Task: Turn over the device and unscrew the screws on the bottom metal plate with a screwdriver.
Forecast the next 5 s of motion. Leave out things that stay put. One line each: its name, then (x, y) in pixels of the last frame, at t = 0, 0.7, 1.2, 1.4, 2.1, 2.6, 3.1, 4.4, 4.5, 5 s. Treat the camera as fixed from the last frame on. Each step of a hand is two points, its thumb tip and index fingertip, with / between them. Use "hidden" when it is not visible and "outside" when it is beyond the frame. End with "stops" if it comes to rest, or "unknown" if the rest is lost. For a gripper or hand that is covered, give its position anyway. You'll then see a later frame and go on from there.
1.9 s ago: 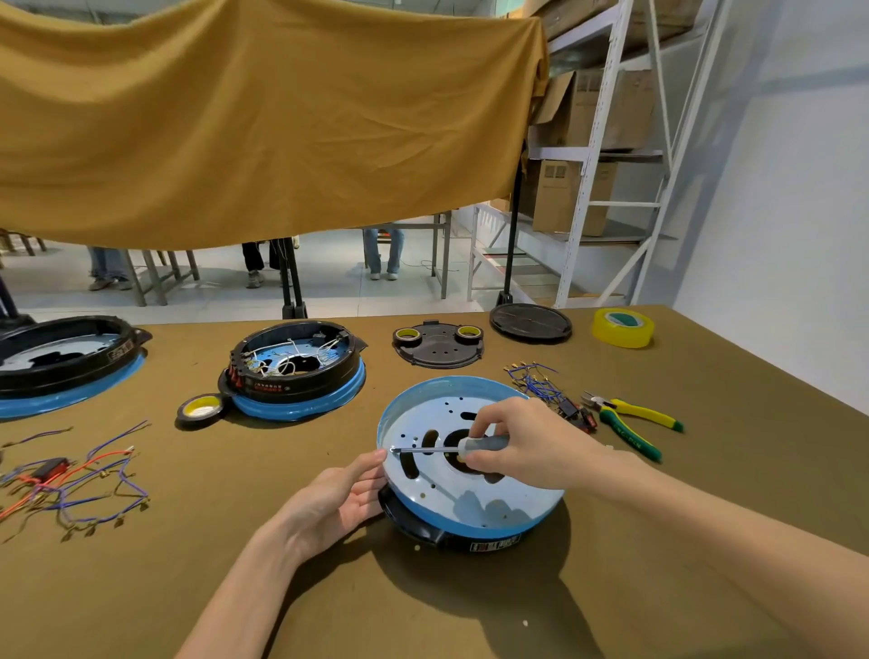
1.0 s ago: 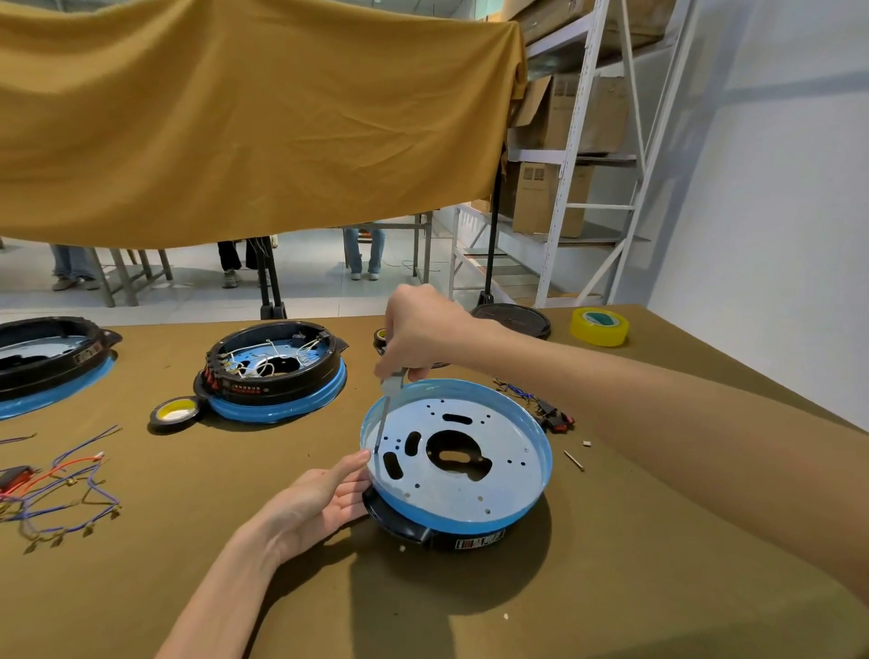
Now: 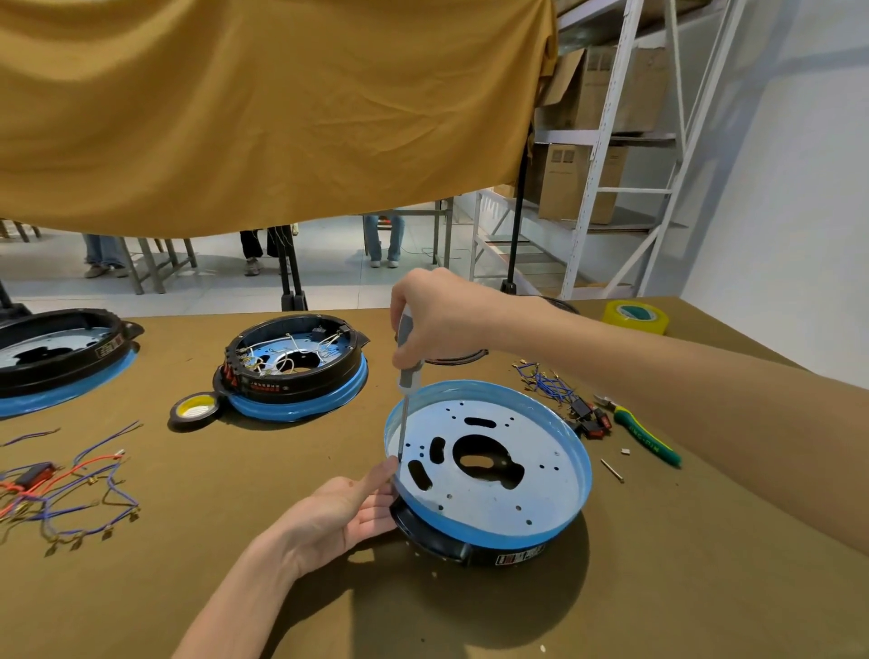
gray-handled screwdriver: (409, 372) (408, 384) (411, 385) (403, 385) (398, 387) (401, 386) stops
right hand: (394, 357)/(402, 334) (365, 342)/(419, 343) (392, 367)/(401, 347) (386, 385)/(388, 352) (395, 383)/(373, 353) (394, 392)/(376, 351) (368, 378)/(385, 346) (372, 348)/(408, 339) (389, 354)/(401, 343) (388, 374)/(389, 349)

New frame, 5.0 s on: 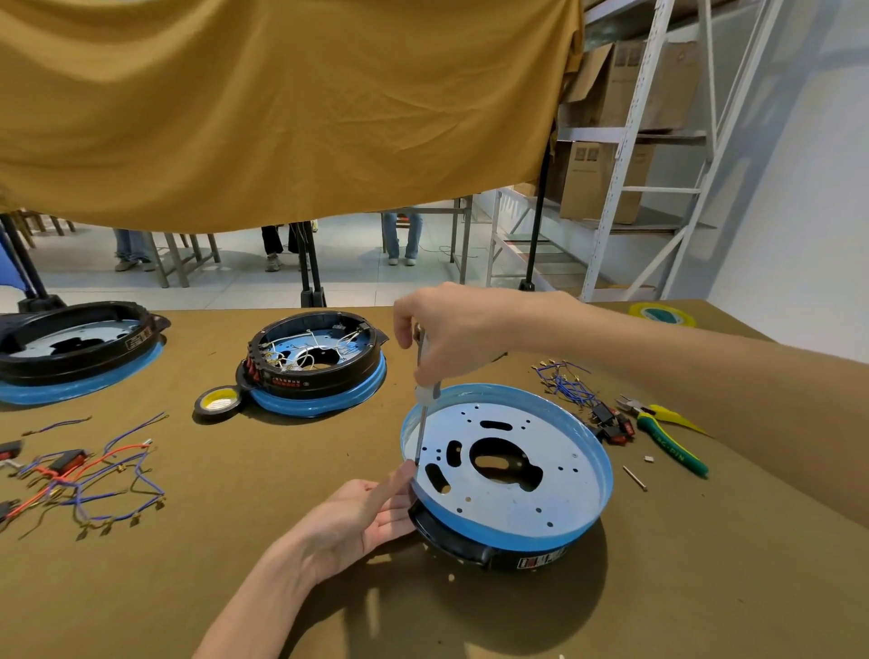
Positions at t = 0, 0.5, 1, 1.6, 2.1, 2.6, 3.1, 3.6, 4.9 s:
left hand: (422, 470)/(422, 490) (421, 470)/(419, 490) (419, 466)/(416, 490) (421, 469)/(418, 490) (418, 467)/(419, 487) (420, 469)/(419, 492) (420, 469)/(417, 490) (416, 464)/(409, 484) (416, 464)/(413, 472)
right hand: (410, 373)/(411, 348) (390, 350)/(423, 347) (414, 365)/(408, 346) (400, 352)/(430, 339) (412, 369)/(406, 345) (402, 386)/(406, 348) (400, 359)/(409, 347) (405, 362)/(413, 341) (409, 361)/(439, 347)

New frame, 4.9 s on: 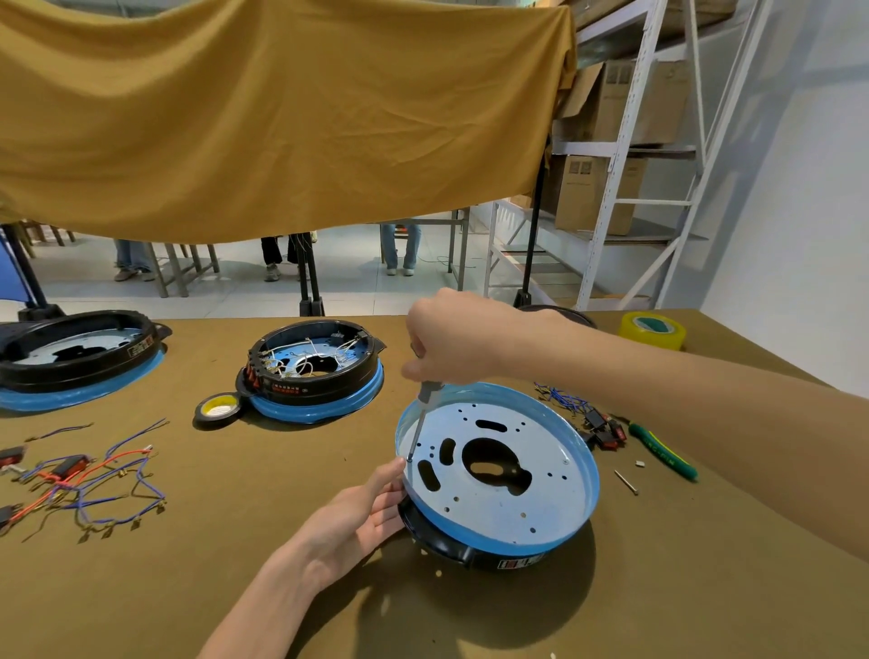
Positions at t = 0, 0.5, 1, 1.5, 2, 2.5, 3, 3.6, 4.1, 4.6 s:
round blue and black device with metal plate: (497, 472) (494, 473) (468, 459) (459, 450) (474, 458) stops
gray-handled screwdriver: (429, 393) (474, 391) (596, 453) (577, 453) (584, 470) stops
left hand: (411, 467)/(408, 476) (411, 462)/(407, 481) (388, 452)/(383, 471) (385, 456)/(379, 471) (409, 471)/(401, 484) (406, 472)/(407, 485) (395, 477)/(406, 484) stops
right hand: (404, 366)/(433, 353) (464, 387)/(491, 385) (600, 457)/(611, 468) (574, 435)/(582, 430) (394, 454)/(401, 452) (398, 458)/(389, 457) (397, 460)/(389, 462) (396, 463)/(399, 462) (395, 461)/(389, 462) (393, 459)/(391, 459)

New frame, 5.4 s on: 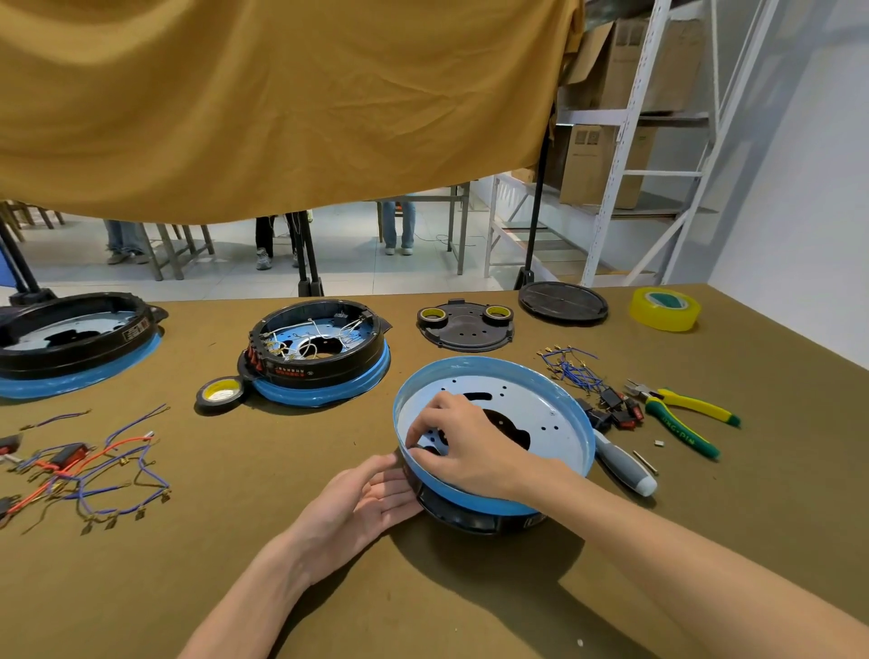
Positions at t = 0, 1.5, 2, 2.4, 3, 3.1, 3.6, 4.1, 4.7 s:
round blue and black device with metal plate: (493, 443) (499, 442) (493, 439) (489, 437) (485, 435) (487, 436) (482, 433) stops
long silver screw: hidden hidden hidden hidden hidden hidden (431, 399) (640, 420) (649, 460)
left hand: (404, 460)/(415, 471) (412, 463)/(427, 466) (403, 462)/(419, 461) (403, 461)/(417, 461) (401, 459)/(413, 460) (400, 459)/(414, 461) (396, 460)/(409, 459) (390, 431)/(390, 447) (391, 431)/(399, 444)
right hand: (406, 447)/(406, 446) (412, 431)/(414, 427) (408, 428)/(407, 424) (407, 425)/(406, 421) (406, 424)/(405, 420) (407, 422)/(409, 419) (444, 388)/(445, 388) (645, 438)/(647, 444) (657, 456)/(655, 452)

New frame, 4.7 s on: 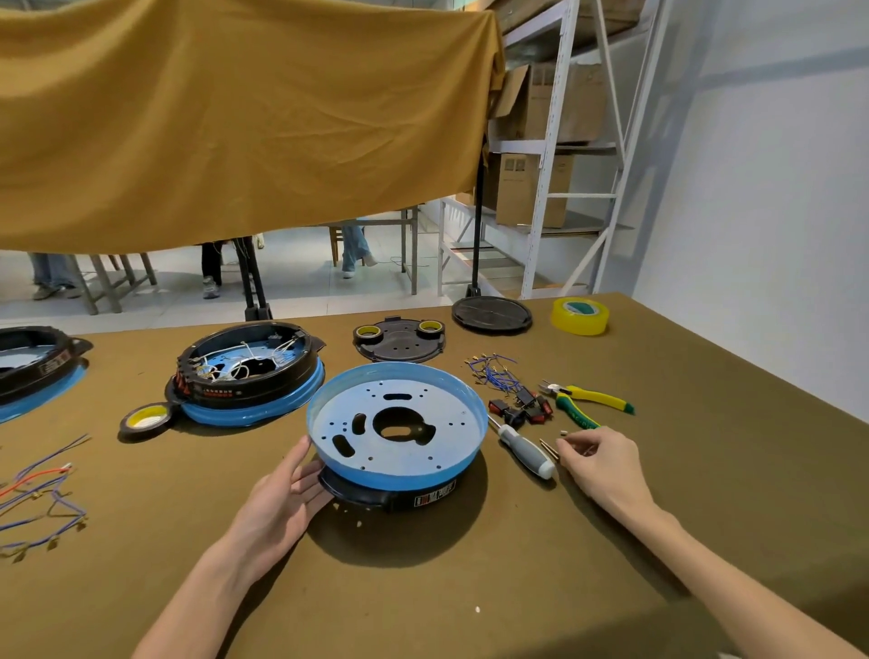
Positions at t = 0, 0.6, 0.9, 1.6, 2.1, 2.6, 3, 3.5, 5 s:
round blue and black device with metal plate: (396, 435) (408, 428) (398, 421) (398, 400) (404, 426) (399, 430) (402, 430) (405, 428) (382, 425)
gray-handled screwdriver: (512, 439) (512, 439) (512, 439) (512, 439) (512, 439) (512, 439) (512, 439) (512, 439) (412, 407)
small metal nut: hidden hidden hidden (341, 451) (354, 445) (369, 438) (467, 439) (564, 439) (561, 438)
left hand: (312, 440)/(324, 453) (323, 470)/(342, 460) (322, 468)/(338, 458) (339, 456)/(330, 433) (292, 442)/(293, 427) (371, 454)/(364, 425) (390, 454)/(396, 455) (388, 452)/(395, 457) (378, 487)/(373, 466)
right hand: (558, 443)/(557, 441) (351, 498)/(334, 423) (355, 455)/(341, 409) (367, 399)/(364, 351) (361, 491)/(351, 441) (368, 437)/(363, 450) (541, 416)/(538, 413) (569, 426)/(566, 413) (416, 408)/(442, 413)

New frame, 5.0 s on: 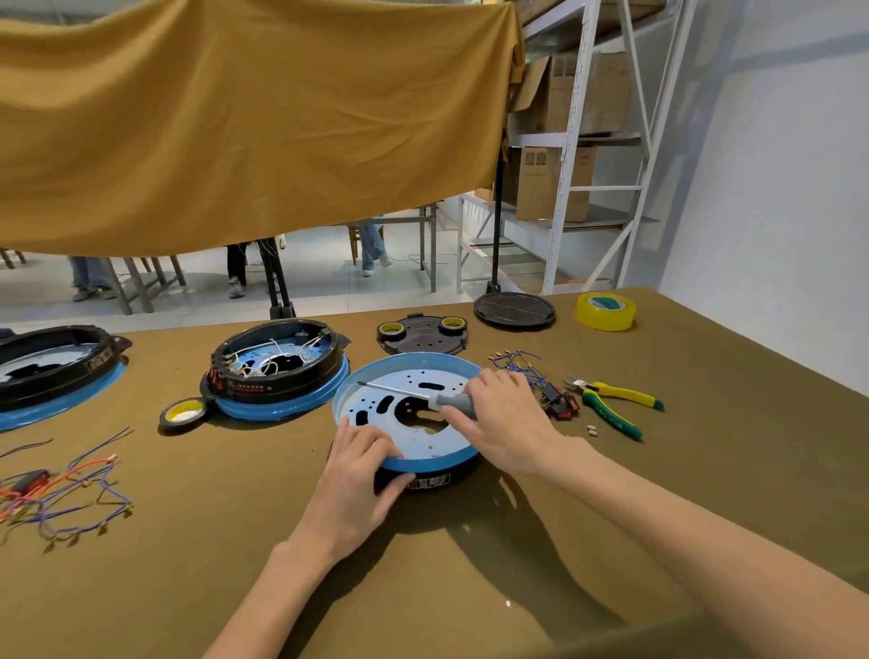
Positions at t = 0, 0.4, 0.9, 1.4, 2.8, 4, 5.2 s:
round blue and black device with metal plate: (410, 420) (408, 410) (429, 371) (439, 384) (451, 406) (450, 421) (449, 421)
gray-handled screwdriver: (440, 402) (427, 383) (445, 273) (483, 269) (415, 388) (452, 439) (456, 436)
left hand: (406, 481)/(401, 460) (392, 442)/(382, 411) (400, 426)/(371, 379) (392, 394)/(372, 355) (388, 396)/(383, 433) (377, 436)/(381, 441) (376, 438)/(379, 440)
right hand: (443, 403)/(469, 409) (418, 404)/(440, 405) (419, 332)/(439, 321) (444, 322)/(468, 316) (421, 428)/(430, 421) (454, 440)/(458, 439) (457, 437)/(459, 437)

